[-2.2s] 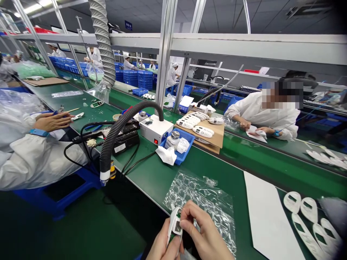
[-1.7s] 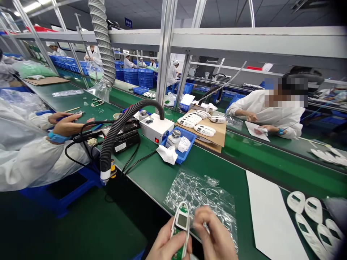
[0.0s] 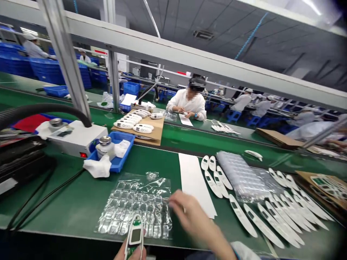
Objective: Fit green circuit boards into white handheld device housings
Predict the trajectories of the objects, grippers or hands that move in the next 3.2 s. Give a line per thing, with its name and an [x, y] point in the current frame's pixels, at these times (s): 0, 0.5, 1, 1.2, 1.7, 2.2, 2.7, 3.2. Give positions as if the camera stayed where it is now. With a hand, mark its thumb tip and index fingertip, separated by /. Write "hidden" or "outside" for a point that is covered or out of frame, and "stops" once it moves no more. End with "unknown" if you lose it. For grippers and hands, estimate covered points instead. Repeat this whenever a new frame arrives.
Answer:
white thermometer body with green circuit board: hidden hidden hidden [89, 248] [86, 256] [92, 257] outside outside
white oval front cover: [213, 184] [211, 184] [154, 214] [113, 236] [110, 247] [114, 251] [114, 256] outside
small clear display lens: hidden hidden hidden hidden [135, 190] [111, 228] [116, 230] [50, 250]
right hand: [175, 200]/[172, 202] [209, 175]/[203, 170] [141, 196]/[137, 199] [138, 182]/[137, 187] [134, 189]/[135, 195] [115, 220]/[118, 231] [112, 235]/[122, 236] outside

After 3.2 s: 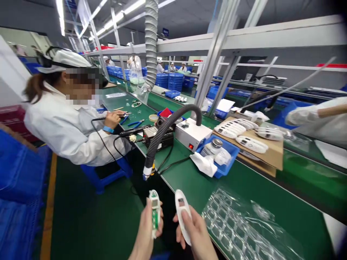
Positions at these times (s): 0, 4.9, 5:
white thermometer body with green circuit board: [155, 214] outside outside
white oval front cover: [184, 216] outside outside
left hand: [155, 199]/[163, 204] outside outside
right hand: [179, 207]/[173, 211] outside outside

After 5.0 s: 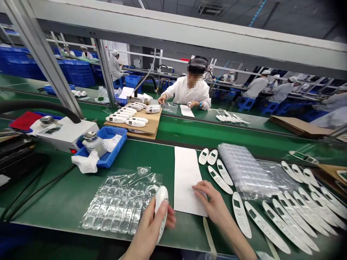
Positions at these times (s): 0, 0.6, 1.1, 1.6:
white thermometer body with green circuit board: [160, 212] [174, 196] [152, 221] [141, 227]
white oval front cover: [163, 212] [177, 196] [154, 221] [143, 228]
small clear display lens: hidden hidden [155, 205] [144, 211]
left hand: [169, 199]/[174, 206] [179, 186]/[181, 195] [148, 198]/[162, 221] [136, 204]/[153, 226]
right hand: [195, 192]/[191, 191] [199, 181]/[201, 186] [158, 203]/[160, 214] [147, 205]/[149, 216]

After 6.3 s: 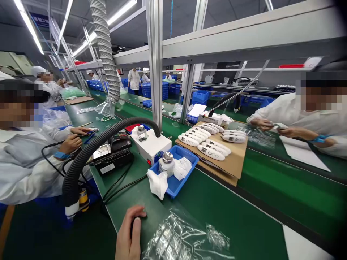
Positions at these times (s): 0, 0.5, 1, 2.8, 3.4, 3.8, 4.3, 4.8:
small clear display lens: hidden hidden hidden hidden [180, 235] outside outside outside

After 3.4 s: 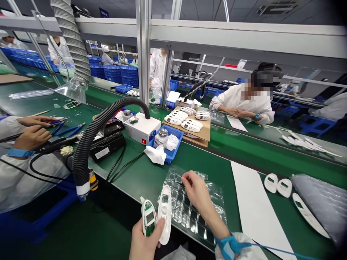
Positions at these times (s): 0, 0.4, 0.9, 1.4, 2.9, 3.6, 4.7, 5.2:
white thermometer body with green circuit board: [149, 218] [150, 222] [151, 222] [140, 228] [86, 218] [103, 251] [136, 236] hidden
white oval front cover: [164, 214] [166, 218] [167, 219] [158, 221] [111, 218] [136, 238] [142, 233] hidden
small clear display lens: [183, 179] [168, 200] [169, 201] [158, 204] [106, 207] [133, 221] hidden hidden
left hand: [167, 216]/[162, 224] [167, 220]/[163, 226] [169, 221]/[164, 228] [160, 224]/[154, 229] [78, 203]/[96, 209] [97, 228]/[116, 222] [143, 225]/[145, 215] unknown
right hand: [184, 177]/[184, 181] [173, 197]/[175, 207] [172, 198]/[174, 202] [155, 214]/[158, 213] [113, 201]/[105, 224] [142, 224]/[124, 241] unknown

